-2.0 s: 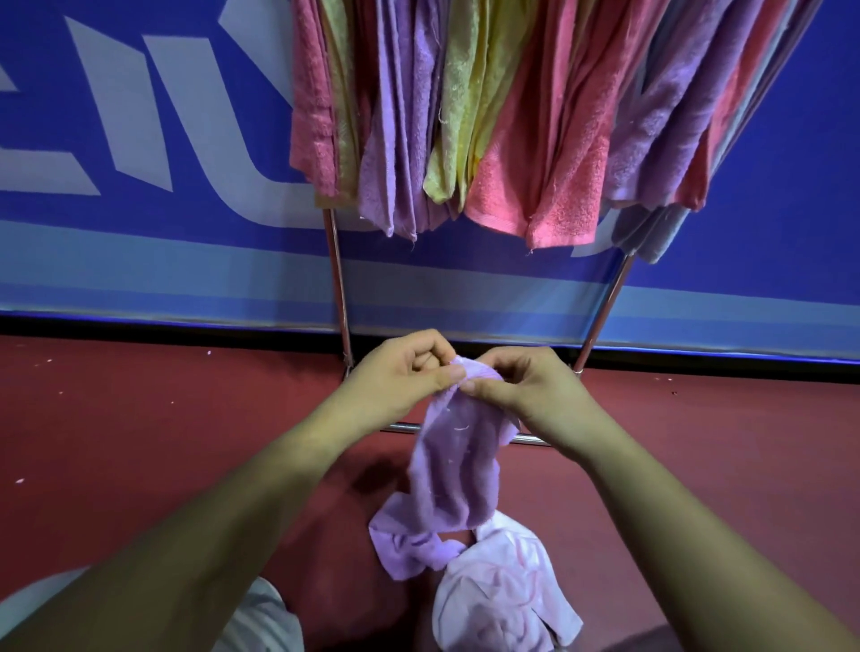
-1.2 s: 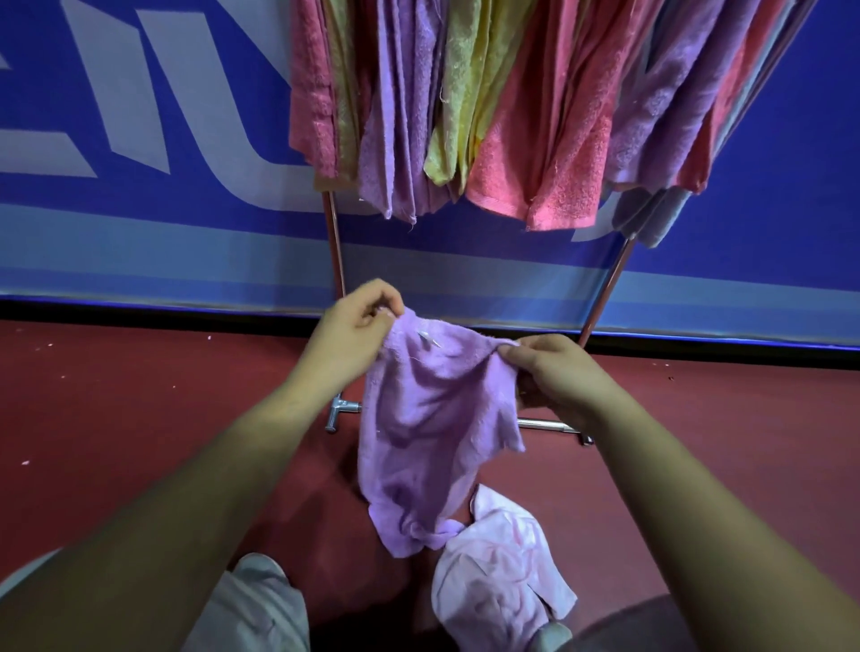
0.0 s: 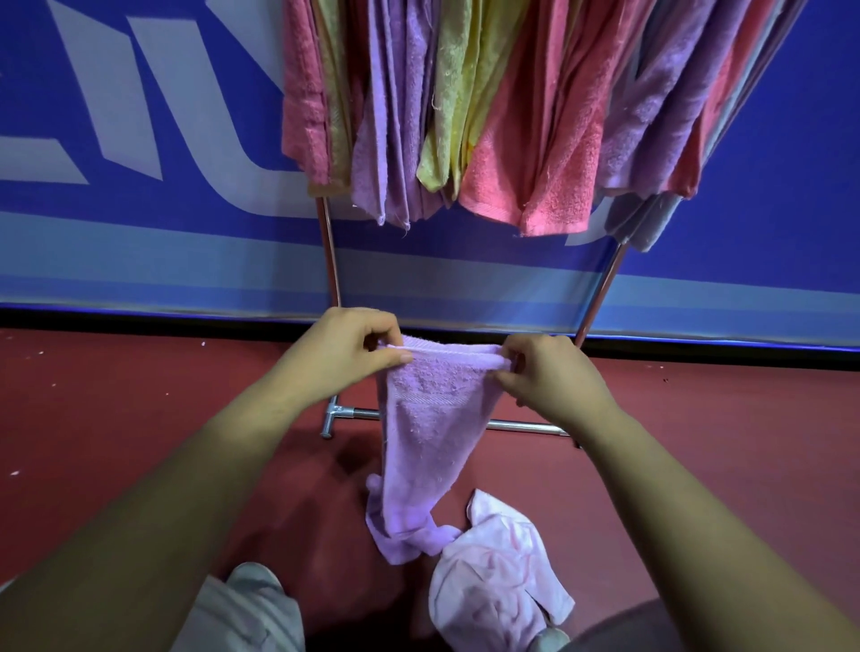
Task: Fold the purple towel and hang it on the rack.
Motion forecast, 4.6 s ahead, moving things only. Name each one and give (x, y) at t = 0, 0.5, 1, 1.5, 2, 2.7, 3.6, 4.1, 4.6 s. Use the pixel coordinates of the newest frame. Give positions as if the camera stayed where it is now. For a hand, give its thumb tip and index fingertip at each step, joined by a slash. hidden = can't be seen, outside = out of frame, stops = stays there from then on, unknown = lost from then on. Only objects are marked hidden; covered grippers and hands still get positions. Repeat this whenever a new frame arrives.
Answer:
purple towel: (430, 430) (420, 420) (435, 413) (450, 324) (502, 139) (541, 159) (497, 194) (506, 167) (516, 140)
left hand: (412, 358)/(396, 355) (394, 330)/(386, 335) (379, 304)/(375, 304) (368, 80)/(376, 61) outside outside outside outside outside
right hand: (499, 376)/(510, 375) (486, 392)/(506, 383) (506, 321)/(514, 312) (591, 73)/(615, 57) outside outside outside outside outside

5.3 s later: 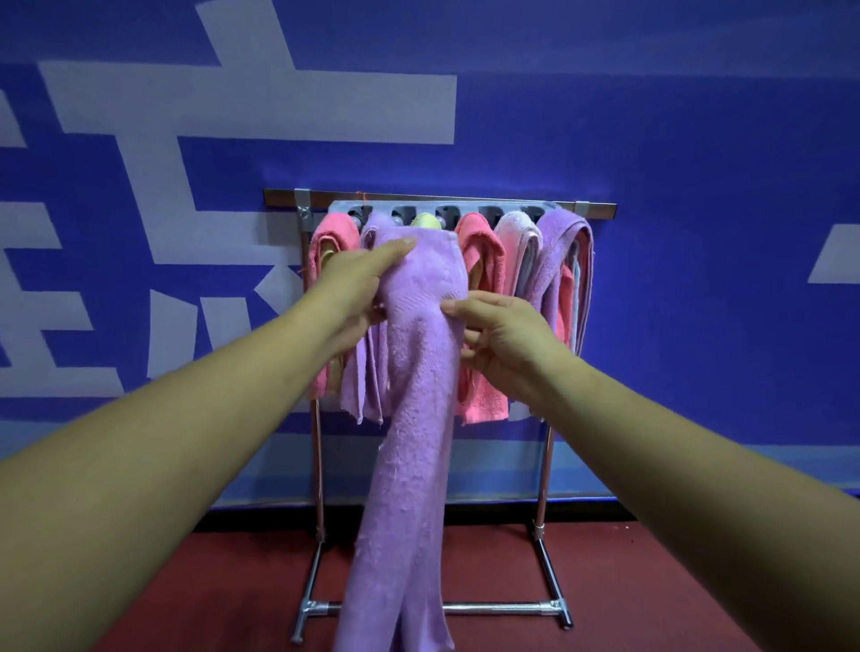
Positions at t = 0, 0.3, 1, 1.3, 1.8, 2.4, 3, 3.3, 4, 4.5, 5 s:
purple towel: (414, 444) (412, 433) (422, 466) (434, 464) (447, 462) (437, 474) (440, 480) (414, 471) (398, 393) (388, 322) (375, 308)
left hand: (415, 247)/(415, 258) (443, 351)/(442, 347) (432, 313)/(428, 315) (446, 338)/(455, 346) (455, 370)/(454, 356) (449, 381)/(455, 379) (456, 393)/(455, 376) (436, 381)/(447, 363) (395, 345)/(384, 362) (374, 258)/(380, 259) (354, 200)/(354, 193)
right hand: (438, 311)/(443, 307) (456, 276)/(453, 272) (450, 371)/(442, 363) (467, 339)/(456, 339) (474, 340)/(464, 350) (460, 356)/(452, 353) (465, 375)/(455, 368) (468, 356)/(487, 380) (412, 313)/(421, 321) (402, 249)/(409, 257) (384, 193)/(395, 201)

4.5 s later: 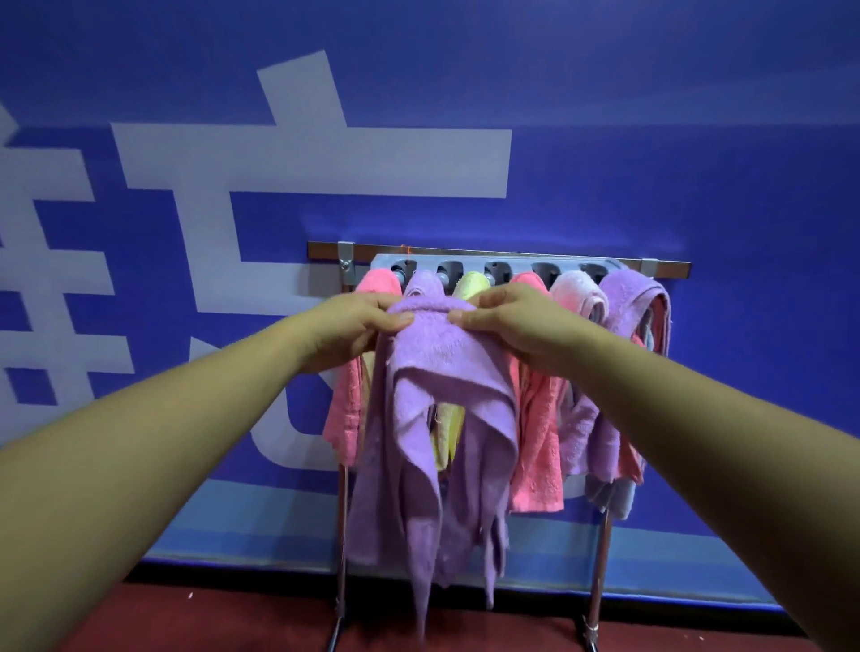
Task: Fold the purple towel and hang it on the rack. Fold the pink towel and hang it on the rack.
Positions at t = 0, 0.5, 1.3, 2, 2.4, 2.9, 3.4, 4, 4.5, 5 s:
purple towel: (427, 390) (410, 360) (413, 379) (419, 384) (416, 381) (420, 369) (416, 428) stops
left hand: (418, 330)/(424, 327) (398, 257)/(398, 249) (403, 281)/(405, 279) (423, 303)/(421, 306) (404, 335)/(408, 304) (403, 438)/(402, 401) (400, 637)/(400, 625) outside outside (463, 637)/(483, 643)
right hand: (450, 320)/(458, 330) (431, 251)/(442, 259) (444, 277)/(442, 285) (436, 331)/(433, 312) (445, 347)/(439, 323) (431, 425)/(435, 396) (471, 651)/(482, 630) outside outside outside/(473, 651)

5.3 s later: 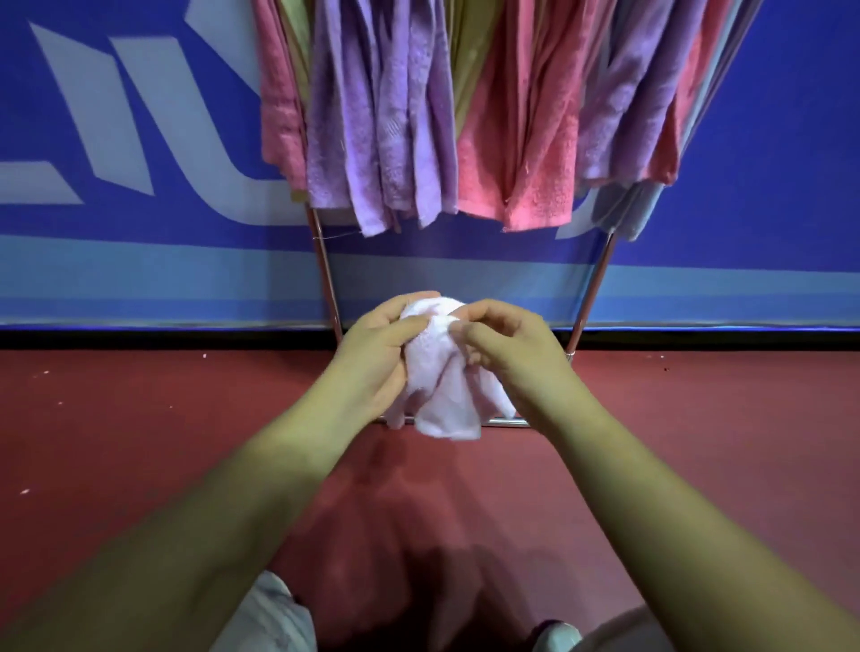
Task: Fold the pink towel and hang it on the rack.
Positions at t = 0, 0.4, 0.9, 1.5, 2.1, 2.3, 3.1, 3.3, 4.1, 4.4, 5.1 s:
pale pink towel: (446, 371) (412, 455) (441, 425) (411, 375) (416, 414) (412, 395) (411, 393) (419, 390) (427, 392) (422, 402) (421, 417)
left hand: (431, 323)/(442, 306) (437, 342)/(444, 312) (444, 343)/(442, 348) (405, 340)/(386, 318) (434, 343)/(431, 359) (426, 350)/(407, 333) (392, 313)/(369, 314) (364, 290)/(338, 299) (413, 334)/(414, 328) (428, 327)/(422, 334) (429, 340)/(413, 341)
right hand: (459, 334)/(451, 337) (450, 357)/(445, 355) (468, 327)/(491, 331) (476, 357)/(487, 355) (466, 329)/(441, 325) (470, 325)/(444, 312) (487, 333)/(485, 330) (515, 339)/(535, 349) (509, 302)/(508, 290) (500, 298)/(501, 290) (449, 343)/(470, 346)

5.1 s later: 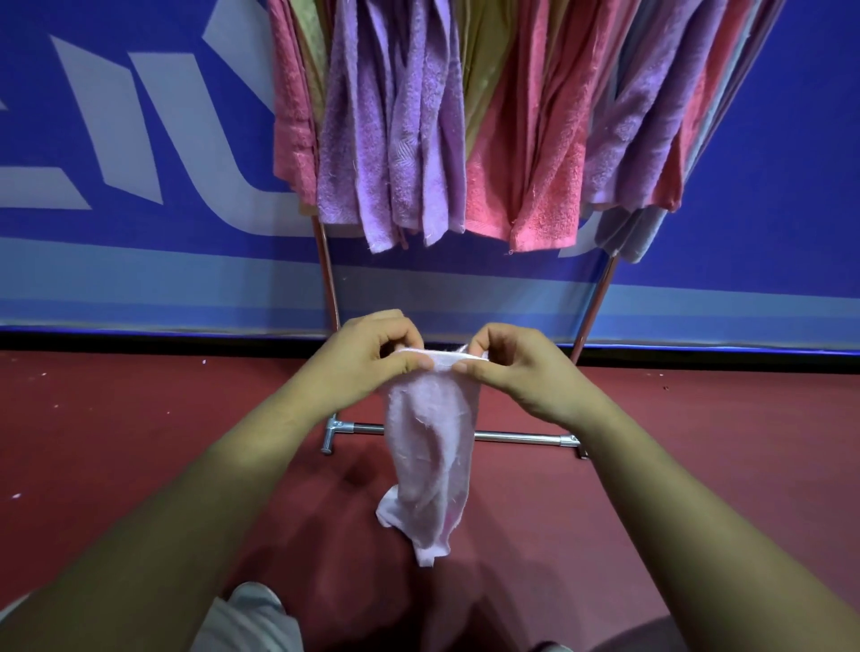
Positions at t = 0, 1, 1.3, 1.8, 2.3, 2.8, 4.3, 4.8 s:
pale pink towel: (433, 446) (481, 261) (482, 271) (531, 274) (492, 313) (487, 262) (501, 267) (562, 270)
left hand: (435, 361)/(420, 361) (431, 26)/(425, 41) outside outside outside outside outside (550, 116)/(566, 110)
right hand: (455, 364)/(476, 368) outside outside outside outside outside outside outside

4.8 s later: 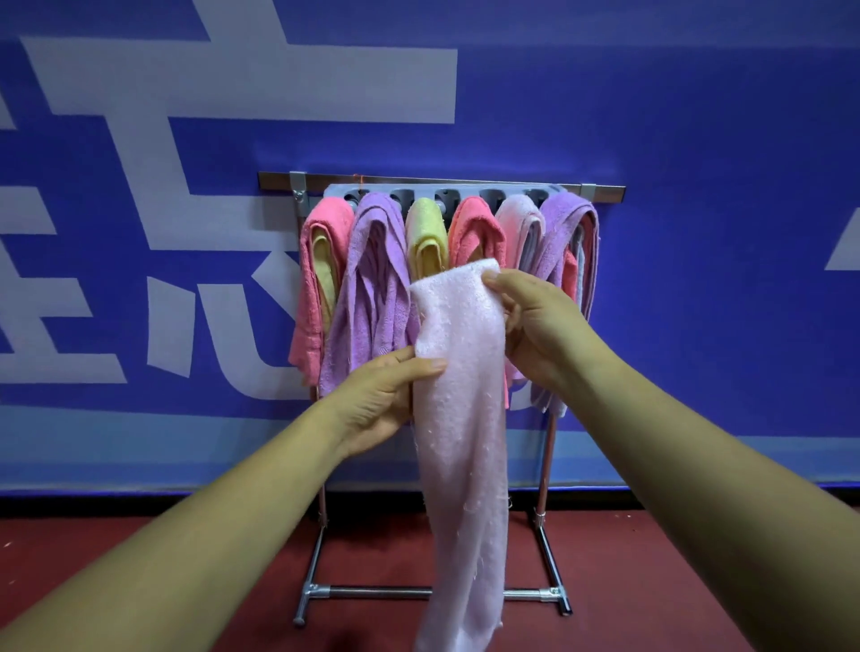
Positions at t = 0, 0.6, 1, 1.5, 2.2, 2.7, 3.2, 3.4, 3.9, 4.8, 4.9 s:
pale pink towel: (464, 444) (448, 453) (439, 442) (446, 457) (441, 465) (478, 455) (423, 457) (440, 471) (440, 436) (454, 344) (457, 340)
left hand: (448, 371)/(461, 360) (453, 330)/(456, 320) (437, 313)/(434, 301) (447, 340)/(460, 349) (437, 333)/(448, 330) (450, 375)/(453, 379) (442, 357)/(450, 349) (440, 376)/(447, 367) (455, 342)/(469, 336) (464, 285)/(462, 304) (464, 274)/(471, 287)
right hand: (482, 279)/(478, 287) (474, 299)/(469, 325) (459, 375)/(449, 377) (478, 317)/(468, 320) (470, 366)/(460, 355) (474, 333)/(479, 338) (471, 371)/(460, 365) (466, 365)/(456, 363) (494, 322)/(508, 345) (480, 266)/(485, 279) (491, 259)/(501, 271)

